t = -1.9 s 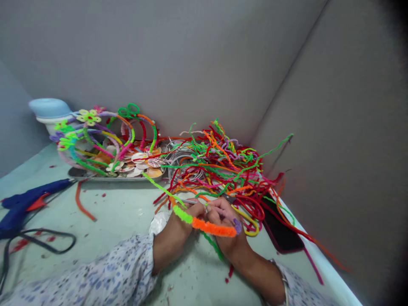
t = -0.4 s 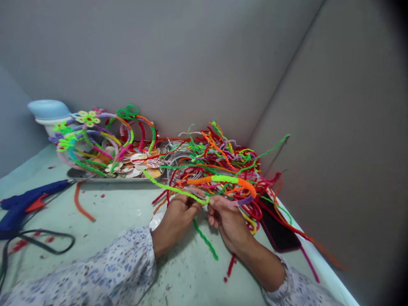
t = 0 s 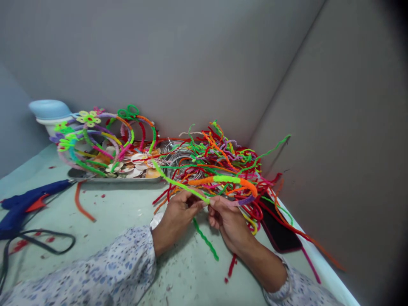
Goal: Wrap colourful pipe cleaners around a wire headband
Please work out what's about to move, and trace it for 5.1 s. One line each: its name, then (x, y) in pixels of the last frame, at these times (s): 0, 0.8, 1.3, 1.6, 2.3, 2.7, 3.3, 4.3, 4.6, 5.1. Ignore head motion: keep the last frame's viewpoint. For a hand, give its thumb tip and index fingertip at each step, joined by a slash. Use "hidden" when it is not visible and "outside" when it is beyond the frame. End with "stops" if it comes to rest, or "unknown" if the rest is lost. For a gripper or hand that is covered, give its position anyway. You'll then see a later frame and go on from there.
wire headband wrapped in orange, green and purple: (237, 181) (222, 202) (215, 209) (212, 210) (213, 216) (210, 212) (214, 214) (231, 201) stops
lime green pipe cleaner: (180, 184) (166, 199) (189, 177) (185, 181) (183, 179) (180, 187) (178, 187) (175, 194) stops
left hand: (206, 201)/(207, 200) (204, 203)/(207, 212) (200, 206)/(201, 205) (201, 207)/(201, 206) (203, 201)/(200, 208) (200, 208)/(199, 209) (202, 205)/(198, 209) (204, 204)/(206, 214) (203, 202)/(208, 208) (202, 200)/(206, 205)
right hand: (212, 202)/(212, 210) (208, 206)/(208, 213) (207, 205)/(208, 209) (207, 207)/(207, 210) (206, 205)/(207, 210) (206, 211)/(207, 214) (205, 208)/(207, 213) (209, 204)/(209, 216) stops

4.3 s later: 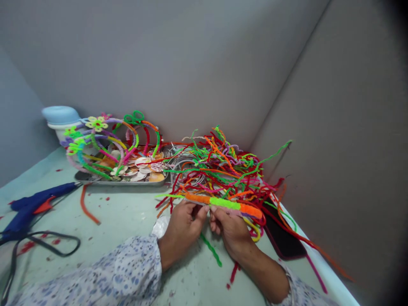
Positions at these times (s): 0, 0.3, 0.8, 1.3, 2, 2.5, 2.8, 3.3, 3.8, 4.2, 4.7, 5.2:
wire headband wrapped in orange, green and purple: (233, 206) (232, 207) (230, 205) (250, 197) (245, 188) (235, 186) (224, 200) (219, 198) (211, 201) (234, 182) (239, 174) (238, 171)
lime green pipe cleaner: (178, 197) (177, 197) (177, 197) (182, 196) (171, 211) (169, 216) (171, 201) (170, 202) (170, 200) (189, 198) (191, 203) (212, 178)
left hand: (207, 208)/(209, 218) (206, 206)/(211, 212) (205, 204)/(209, 209) (209, 209)/(207, 198) (210, 205)/(209, 206) (206, 208)/(210, 217) (204, 208)/(208, 217) (206, 210)/(207, 220) (208, 212)/(210, 220) (214, 214)/(216, 216) (209, 206)/(215, 205) (210, 206)/(214, 205)
right hand: (211, 208)/(211, 220) (213, 207)/(211, 217) (212, 207)/(210, 218) (220, 200)/(221, 209) (216, 205)/(216, 213) (212, 207)/(212, 213) (209, 209)/(210, 219) (211, 209)/(211, 222) (211, 214)/(212, 227) (216, 206)/(214, 215) stops

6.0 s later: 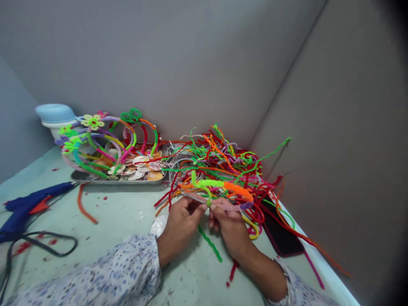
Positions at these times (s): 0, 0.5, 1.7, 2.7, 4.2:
wire headband wrapped in orange, green and purple: (225, 185) (213, 204) (201, 207) (214, 181) (202, 204)
lime green pipe cleaner: (200, 186) (189, 199) (168, 201) (190, 190) (183, 181)
left hand: (208, 204)/(211, 202) (205, 205)/(207, 209) (199, 204)/(198, 214) (205, 205)/(203, 218) (199, 198)/(198, 205)
right hand: (212, 205)/(212, 212) (212, 210)/(211, 218) (208, 212)/(205, 212) (220, 197)/(216, 191) (207, 209)/(206, 202)

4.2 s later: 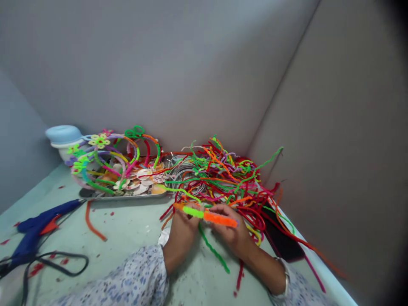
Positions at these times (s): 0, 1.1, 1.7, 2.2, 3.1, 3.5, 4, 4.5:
wire headband wrapped in orange, green and purple: (207, 216) (206, 272) (222, 236) (229, 224) (222, 257) (222, 257) (225, 275) (220, 269)
lime green pipe cleaner: (187, 195) (187, 202) (192, 195) (188, 199) (182, 209) (183, 211) stops
left hand: (203, 210)/(203, 217) (206, 215)/(202, 228) (209, 217)/(207, 215) (207, 219)/(210, 214) (207, 215)/(211, 214) (208, 215)/(212, 214) (209, 217)/(210, 215) (208, 216)/(209, 220)
right hand: (211, 221)/(210, 213) (212, 224)/(211, 227) (215, 215)/(217, 222) stops

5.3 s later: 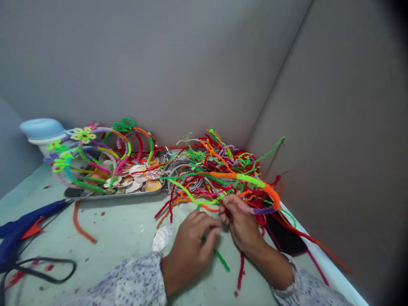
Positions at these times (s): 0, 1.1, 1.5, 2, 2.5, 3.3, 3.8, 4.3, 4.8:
wire headband wrapped in orange, green and purple: (258, 183) (243, 176) (245, 187) (232, 208) (227, 217) (218, 221) (207, 240) (215, 240) (223, 208)
lime green pipe cleaner: (193, 200) (200, 237) (204, 205) (194, 208) (195, 197) (188, 198) (184, 202) (185, 201) (189, 198)
left hand: (216, 229)/(223, 230) (210, 218)/(216, 214) (206, 216)/(212, 214) (205, 213)/(209, 214) (205, 214)/(209, 213) (201, 214)/(205, 221) (203, 219)/(208, 224) unknown
right hand: (224, 200)/(223, 208) (216, 217)/(218, 220) (214, 214)/(215, 220) (210, 213)/(212, 227) (210, 216)/(214, 222) (210, 218)/(213, 223) (210, 220)/(213, 225) (212, 215)/(214, 223) (211, 214)/(213, 225)

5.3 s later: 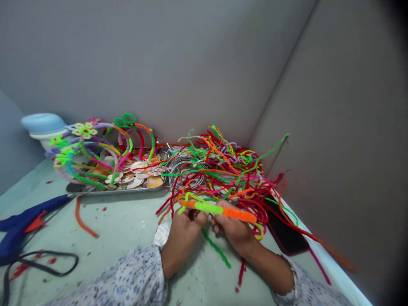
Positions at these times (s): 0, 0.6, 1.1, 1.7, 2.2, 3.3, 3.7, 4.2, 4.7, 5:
wire headband wrapped in orange, green and purple: (222, 211) (229, 195) (224, 202) (222, 208) (236, 187) (220, 225) (211, 247) (204, 255) (209, 248) (249, 186)
lime green pipe cleaner: (189, 196) (194, 201) (193, 203) (192, 201) (194, 194) (187, 199) (189, 200) (190, 199) (190, 201) (199, 198)
left hand: (205, 212)/(208, 214) (208, 210)/(210, 205) (209, 210)/(211, 210) (207, 210)/(208, 211) (206, 207)/(198, 193) (209, 210)/(212, 213) (209, 210)/(210, 212) (209, 208)/(208, 211) (208, 210)/(208, 215) (209, 214)/(212, 212)
right hand: (213, 214)/(215, 220) (214, 211)/(217, 218) (214, 209)/(215, 223) (214, 210)/(216, 217) (217, 205)/(219, 215) (214, 210)/(217, 217) (215, 212)/(216, 217) (216, 213)/(214, 214) (215, 212)/(212, 213) (223, 199)/(221, 207)

